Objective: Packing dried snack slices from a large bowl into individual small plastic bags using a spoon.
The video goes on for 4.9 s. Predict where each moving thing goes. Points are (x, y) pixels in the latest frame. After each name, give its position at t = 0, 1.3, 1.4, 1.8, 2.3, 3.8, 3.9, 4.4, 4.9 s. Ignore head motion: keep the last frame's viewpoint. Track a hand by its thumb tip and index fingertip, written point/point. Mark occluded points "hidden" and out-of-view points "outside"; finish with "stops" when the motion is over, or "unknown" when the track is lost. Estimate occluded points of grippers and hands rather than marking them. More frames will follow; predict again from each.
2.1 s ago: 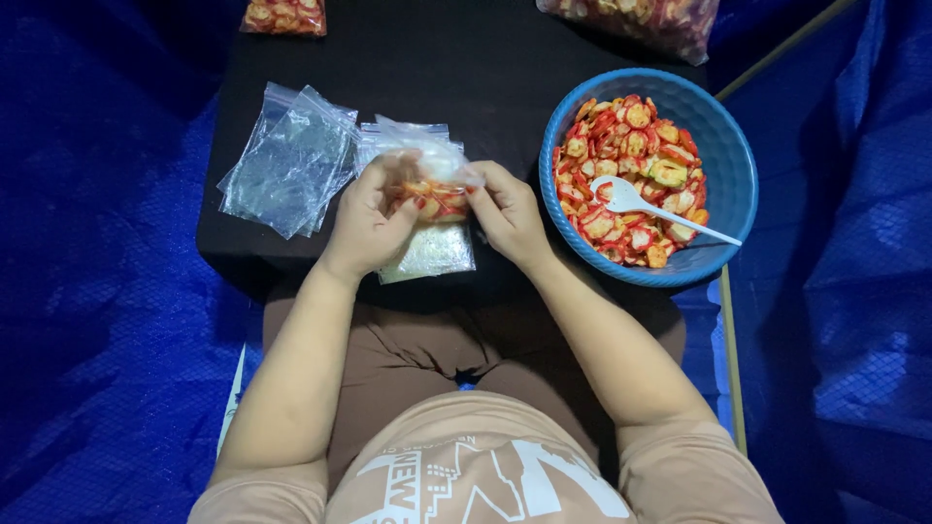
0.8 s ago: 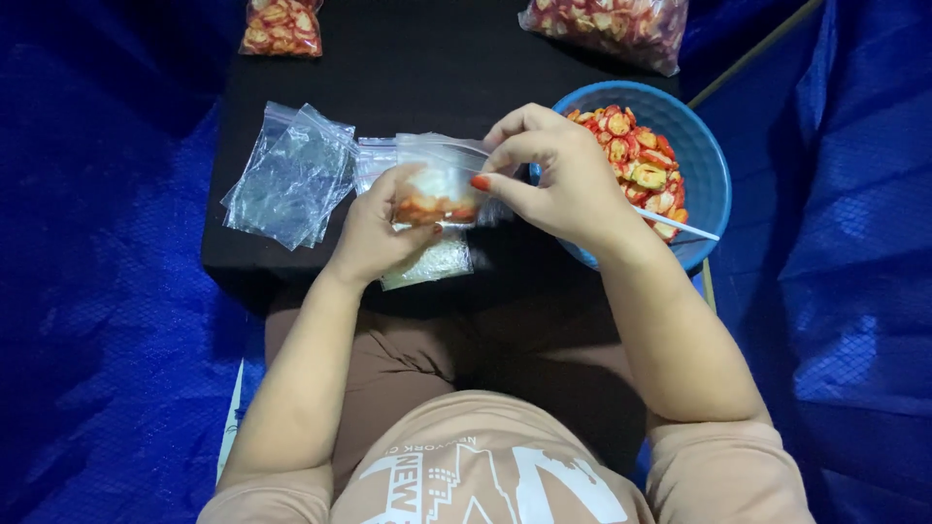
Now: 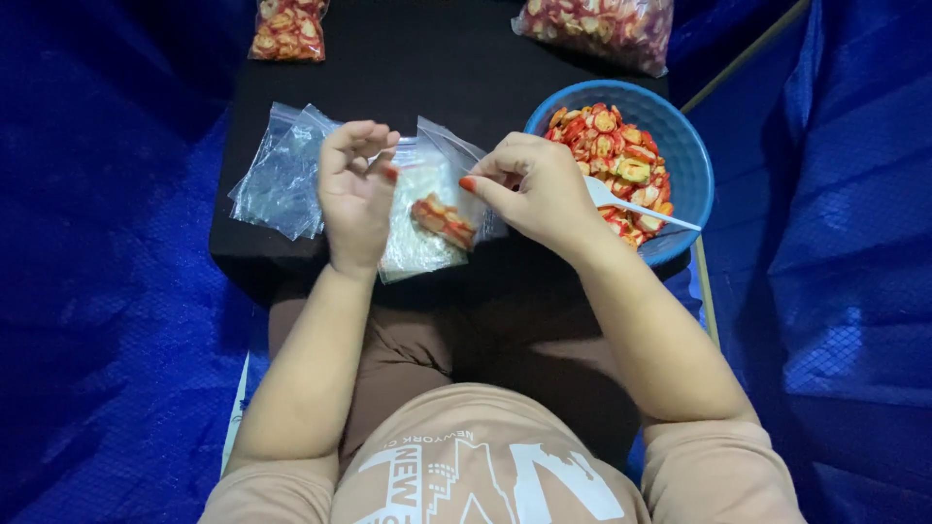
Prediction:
small clear zip bag partly filled with snack slices: (454, 189) (441, 212) (443, 209) (466, 210) (476, 205) (479, 219) (478, 217) (488, 234) (467, 228)
white plastic spoon: (623, 204) (606, 223) (603, 224) (612, 205) (553, 172) (579, 214) (584, 210) (625, 199) (639, 174)
left hand: (400, 159)/(369, 124) (495, 269)/(429, 161) (499, 258)/(433, 157) (514, 250)/(457, 161) (517, 248)/(471, 156) (518, 263)/(486, 183) (518, 264)/(484, 182) (523, 277)/(501, 201) (516, 268)/(473, 185)
right hand: (472, 183)/(470, 180) (641, 243)/(634, 238) (642, 245)/(631, 237) (661, 232)/(648, 220) (610, 217)/(595, 182) (602, 225)/(582, 223) (611, 221)/(592, 219) (657, 230)/(643, 217) (648, 207)/(658, 200)

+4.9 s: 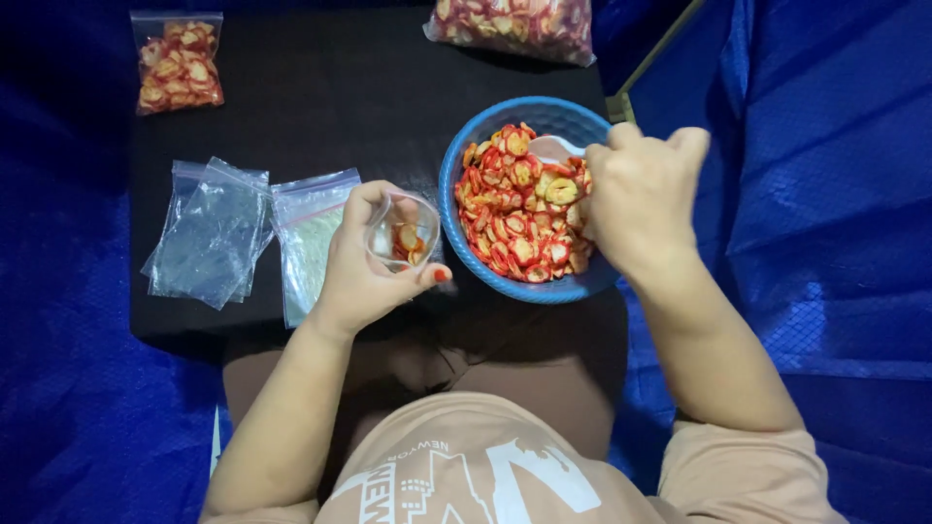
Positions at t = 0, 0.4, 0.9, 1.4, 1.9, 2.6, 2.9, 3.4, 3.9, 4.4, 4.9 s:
small clear zip bag partly filled with snack slices: (403, 236) (421, 231) stops
white plastic spoon: (574, 151) (521, 200) (641, 168) (622, 157) (604, 146) (579, 179) (569, 191) (599, 159) (608, 181) (598, 195) (601, 198)
left hand: (460, 268)/(404, 190) (468, 267)/(419, 193) (465, 275)/(422, 194) (464, 265)/(419, 195) (462, 262)/(421, 191) (462, 263)/(419, 193) (463, 264)/(420, 193) (468, 287)/(424, 192) stops
right hand: (589, 183)/(597, 174) (552, 219)/(541, 210) (678, 175)/(672, 182) (578, 216)/(569, 219) (644, 171)/(622, 156) (584, 188)/(568, 186) (583, 197)/(568, 192) (642, 170)/(624, 167) (647, 189)/(631, 184) (639, 204)/(623, 201) (644, 205)/(627, 203)

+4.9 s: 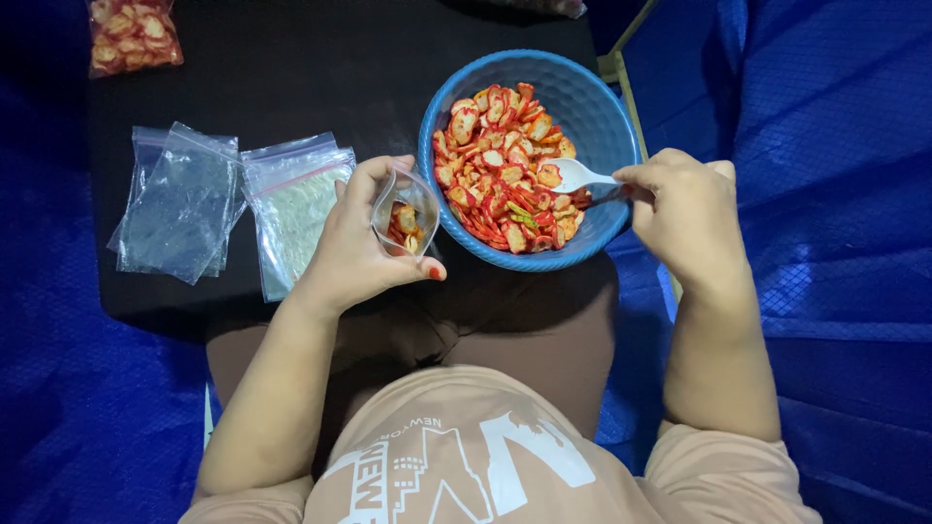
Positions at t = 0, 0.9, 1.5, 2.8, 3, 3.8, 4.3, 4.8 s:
small clear zip bag partly filled with snack slices: (405, 215) (398, 207) (395, 205) (377, 210) (381, 208) (412, 192) stops
white plastic spoon: (590, 178) (466, 171) (404, 206) (440, 161) (546, 187) (552, 208) (589, 174) (546, 202)
left hand: (452, 272)/(404, 172) (444, 265)/(397, 158) (428, 262)/(403, 158) (402, 253)/(373, 144) (418, 251)/(383, 154) (450, 257)/(414, 160) (451, 264)/(408, 151) (453, 265)/(408, 151)
right hand: (633, 184)/(616, 182) (541, 178)/(510, 160) (426, 206)/(439, 186) (502, 165)/(491, 157) (612, 202)/(597, 184) (604, 217)/(595, 214) (645, 192)/(631, 193) (595, 212)/(582, 211)

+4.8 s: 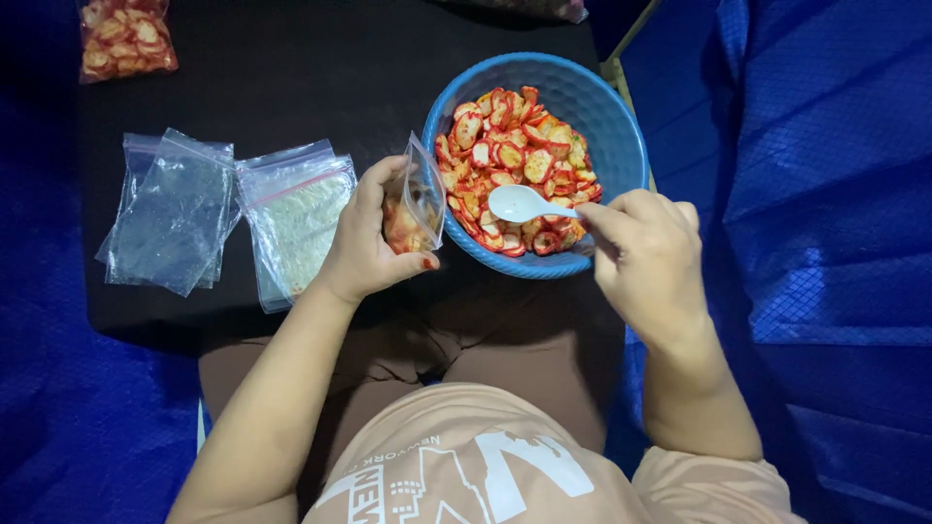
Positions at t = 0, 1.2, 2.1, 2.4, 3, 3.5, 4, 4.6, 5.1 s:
white plastic spoon: (543, 208) (512, 218) (471, 181) (416, 187) (419, 204) (559, 143) (565, 222) (555, 211) (542, 208)
right hand: (592, 218)/(579, 217) (564, 226)/(549, 221) (522, 191)/(508, 174) (449, 192)/(461, 171) (446, 202)/(455, 179) (619, 169)/(611, 143) (608, 236)/(597, 235) (601, 236)/(593, 225) (584, 232)/(574, 220)

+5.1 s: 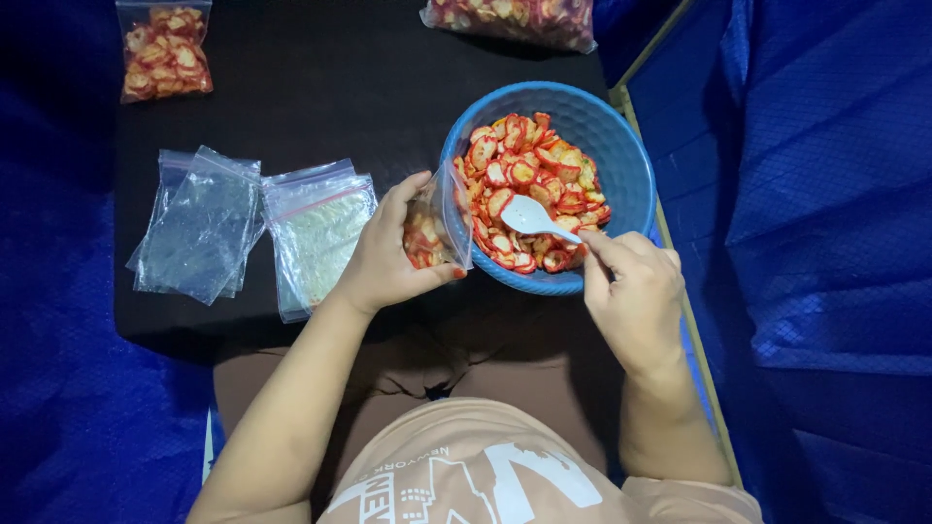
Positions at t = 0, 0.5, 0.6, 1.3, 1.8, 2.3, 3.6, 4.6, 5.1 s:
small clear zip bag partly filled with snack slices: (437, 224) (439, 225) (437, 228) (436, 225) (445, 215) (412, 207) (350, 210) (344, 186) (335, 181)
white plastic spoon: (549, 226) (532, 217) (533, 221) (533, 218) (509, 202) (481, 173) (546, 216) stops
left hand: (466, 278)/(428, 175) (468, 280)/(430, 177) (467, 285)/(428, 178) (464, 308)/(427, 156) (477, 263)/(446, 166) (438, 222)/(417, 150) (321, 265)/(310, 187) (358, 241)/(330, 181) (343, 228)/(321, 174)
right hand: (590, 250)/(581, 239) (572, 241)/(564, 232) (574, 244)/(566, 235) (581, 243)/(572, 224) (558, 223)/(552, 214) (532, 207)/(522, 170) (369, 253)/(365, 209) (361, 227)/(365, 172) (379, 199)/(372, 162)

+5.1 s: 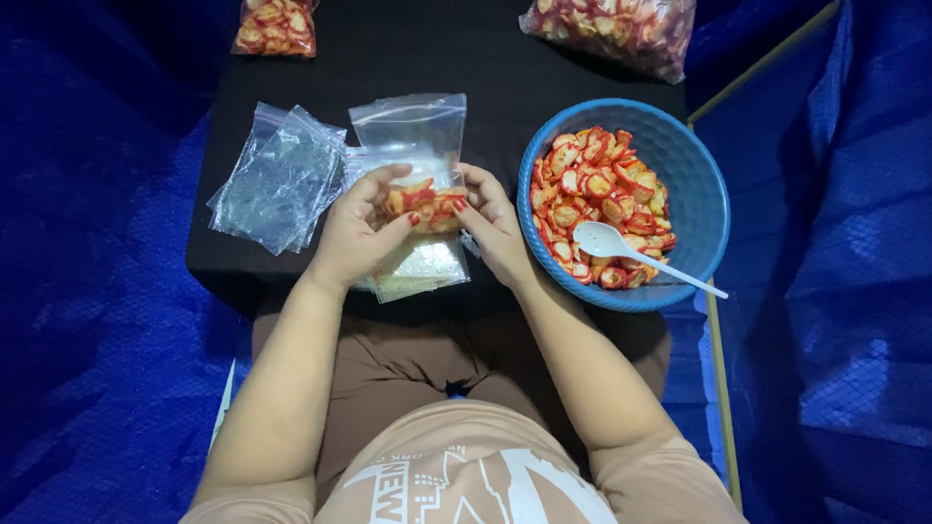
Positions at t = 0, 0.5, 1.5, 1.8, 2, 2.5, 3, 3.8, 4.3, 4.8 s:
small clear zip bag partly filled with snack slices: (419, 175) (426, 193) (425, 188) (424, 188) (423, 192) (395, 206) (392, 208) (431, 213) (455, 207) (478, 210)
white plastic spoon: (636, 255) (636, 255) (636, 255) (636, 255) (636, 255) (636, 255) (636, 255) (615, 255) (619, 260) (628, 254)
left hand: (418, 222)/(408, 166) (420, 230)/(414, 190) (418, 223)/(410, 189) (419, 226)/(385, 153) (428, 213)/(363, 138) (467, 204)/(342, 162) (457, 221)/(374, 156) (499, 259)/(433, 166) (520, 258)/(458, 151) (528, 262)/(484, 157)
right hand: (458, 200)/(456, 163) (429, 232)/(431, 191) (429, 229)/(434, 188) (431, 231)/(433, 194) (430, 233)/(434, 194) (427, 234)/(435, 216) (550, 295)/(558, 269) (640, 272)/(631, 261) (645, 267)/(633, 266) (670, 268)/(650, 264)

